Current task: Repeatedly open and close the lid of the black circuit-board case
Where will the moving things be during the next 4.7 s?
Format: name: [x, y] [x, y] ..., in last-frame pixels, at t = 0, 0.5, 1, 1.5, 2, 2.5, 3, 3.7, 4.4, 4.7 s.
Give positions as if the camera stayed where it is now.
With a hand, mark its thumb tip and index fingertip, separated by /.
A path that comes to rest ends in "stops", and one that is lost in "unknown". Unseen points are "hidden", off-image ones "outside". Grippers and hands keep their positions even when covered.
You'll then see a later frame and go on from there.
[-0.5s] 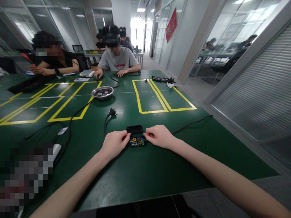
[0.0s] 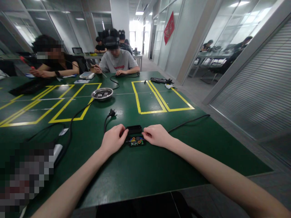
black plastic case lid: [134, 129] [136, 131] [136, 138] [137, 139] [137, 138] [138, 140] [137, 138] [138, 139] [146, 123] [176, 100]
black plastic case base: [137, 144] [137, 144] [137, 144] [137, 143] [137, 142] [138, 144] [137, 142] [138, 143] [146, 127] [175, 103]
left hand: [127, 130]/[125, 134] [129, 133]/[130, 129] [128, 142]/[133, 137] [133, 146]/[133, 139] [137, 144]/[136, 137] [139, 146]/[139, 137] [138, 144]/[134, 137] [138, 144]/[132, 141] [134, 139]/[136, 127] [136, 146]/[139, 141]
right hand: [143, 134]/[149, 139] [143, 133]/[141, 130] [144, 142]/[141, 136] [143, 147]/[140, 138] [139, 145]/[139, 137] [140, 147]/[139, 139] [139, 147]/[135, 136] [139, 147]/[137, 138] [146, 128]/[142, 118] [173, 102]/[174, 97]

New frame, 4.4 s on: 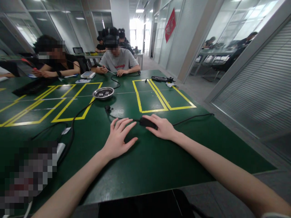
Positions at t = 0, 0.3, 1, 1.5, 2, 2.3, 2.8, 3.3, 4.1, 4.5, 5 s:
black plastic case lid: [148, 122] [178, 98] [196, 95] [187, 101] [187, 104] [186, 106] [187, 105] [172, 113] [137, 131] [137, 128] [135, 126]
black plastic case base: [147, 125] [177, 101] [196, 98] [183, 106] [182, 109] [182, 109] [181, 108] [178, 107] [141, 153] [141, 148] [139, 146]
circuit board with power cord: hidden hidden hidden [182, 105] [182, 107] [182, 107] [184, 106] [185, 107] [140, 139] [139, 134] [136, 135]
left hand: [136, 137]/[137, 125] [138, 144]/[140, 139] [137, 145]/[141, 140] [137, 145]/[140, 140] [137, 144]/[140, 140] [137, 144]/[140, 140] [137, 145]/[140, 140] [137, 144]/[141, 140] [138, 149]/[138, 138] [137, 144]/[138, 133] [135, 142]/[136, 130]
right hand: [147, 127]/[143, 116] [174, 100]/[175, 96] [191, 98]/[197, 93] [183, 102]/[186, 104] [191, 101]/[189, 103] [183, 104]/[190, 100] [180, 106]/[183, 106] [179, 107]/[183, 106] [143, 140]/[138, 133] [149, 131]/[154, 132] [146, 132]/[152, 132]

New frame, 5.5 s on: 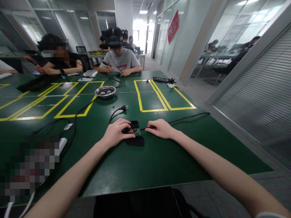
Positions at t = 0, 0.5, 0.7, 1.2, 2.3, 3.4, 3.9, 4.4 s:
black plastic case base: [135, 142] [137, 139] [136, 137] stops
left hand: [134, 136]/[130, 130] [134, 133]/[136, 125] [134, 131]/[135, 126] [128, 127]/[127, 127] [123, 133]/[123, 136] [126, 129]/[128, 132] [126, 126]/[127, 125] [127, 126]/[127, 125]
right hand: [145, 130]/[149, 131] [144, 128]/[148, 129] [144, 127]/[149, 129] [145, 127]/[149, 129] [147, 130]/[153, 136] [142, 130]/[146, 133] [142, 125]/[145, 127] [142, 127]/[142, 125]

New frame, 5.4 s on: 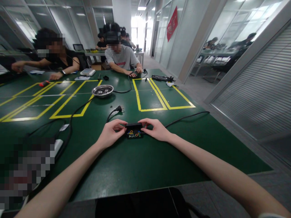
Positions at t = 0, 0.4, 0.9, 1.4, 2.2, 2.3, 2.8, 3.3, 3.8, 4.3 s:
black plastic case lid: [133, 127] [133, 126] [133, 131] [134, 131] [136, 132] [136, 132] [135, 133] [137, 133] stops
left hand: [127, 129]/[128, 125] [127, 128]/[128, 125] [122, 134]/[128, 131] [130, 137]/[131, 132] [135, 137]/[136, 131] [136, 137]/[137, 131] [138, 137]/[134, 133] [137, 139]/[132, 131] [138, 137]/[136, 132] [138, 136]/[136, 131]
right hand: [142, 129]/[136, 124] [142, 128]/[137, 124] [140, 132]/[138, 130] [140, 140]/[137, 132] [136, 139]/[133, 130] [136, 138]/[133, 131] [136, 139]/[135, 132] [137, 141]/[138, 134] [140, 137]/[140, 132] [138, 141]/[136, 132]

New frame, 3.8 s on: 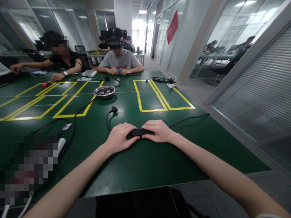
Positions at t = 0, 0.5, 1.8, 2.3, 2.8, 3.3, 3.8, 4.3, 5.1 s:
black plastic case lid: [140, 131] [139, 133] [183, 103] [189, 105] [188, 104] [188, 103] [186, 105] stops
black plastic case base: [140, 135] [139, 136] [182, 105] [188, 108] [185, 106] [182, 109] stops
circuit board with power cord: hidden hidden hidden hidden hidden [186, 107] [184, 107] [186, 106] [191, 103]
left hand: [140, 137]/[137, 132] [139, 136]/[137, 131] [133, 130]/[135, 128] [133, 132]/[136, 130] [134, 133]/[136, 131] stops
right hand: [141, 137]/[141, 132] [139, 141]/[137, 132] [178, 105]/[183, 101] [184, 108]/[189, 104] [185, 107]/[189, 104] [192, 103]/[191, 105] [185, 104]/[188, 105] [182, 106]/[186, 106] [186, 104]/[189, 101]

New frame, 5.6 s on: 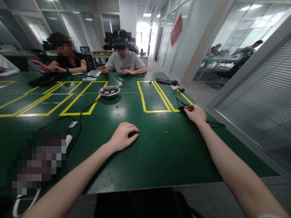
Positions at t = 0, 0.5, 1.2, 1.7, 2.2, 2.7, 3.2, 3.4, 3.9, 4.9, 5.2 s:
black plastic case base: [184, 110] [148, 136] [144, 147] [143, 140] [142, 139] [142, 142] [141, 141] stops
circuit board with power cord: [189, 108] [150, 129] [148, 127] [146, 129] [147, 132] [145, 130] [143, 131] [142, 131] [140, 131] [142, 130] [139, 130]
left hand: [138, 135]/[139, 134] [141, 137]/[142, 129] [140, 144]/[142, 125] [138, 136]/[139, 131] [139, 136]/[142, 129] [141, 144]/[143, 127] [141, 138]/[141, 128] [141, 140]/[141, 127] [142, 137]/[140, 130] [136, 130]/[134, 128] [130, 132]/[130, 131]
right hand: [183, 109]/[186, 107] [149, 133]/[146, 127] [147, 131]/[148, 126] [145, 132]/[148, 129] [146, 136]/[146, 130] [144, 135]/[143, 129] [144, 134]/[141, 128] [145, 133]/[142, 129] [142, 133]/[139, 131] [144, 133]/[141, 130] [146, 131]/[142, 129]

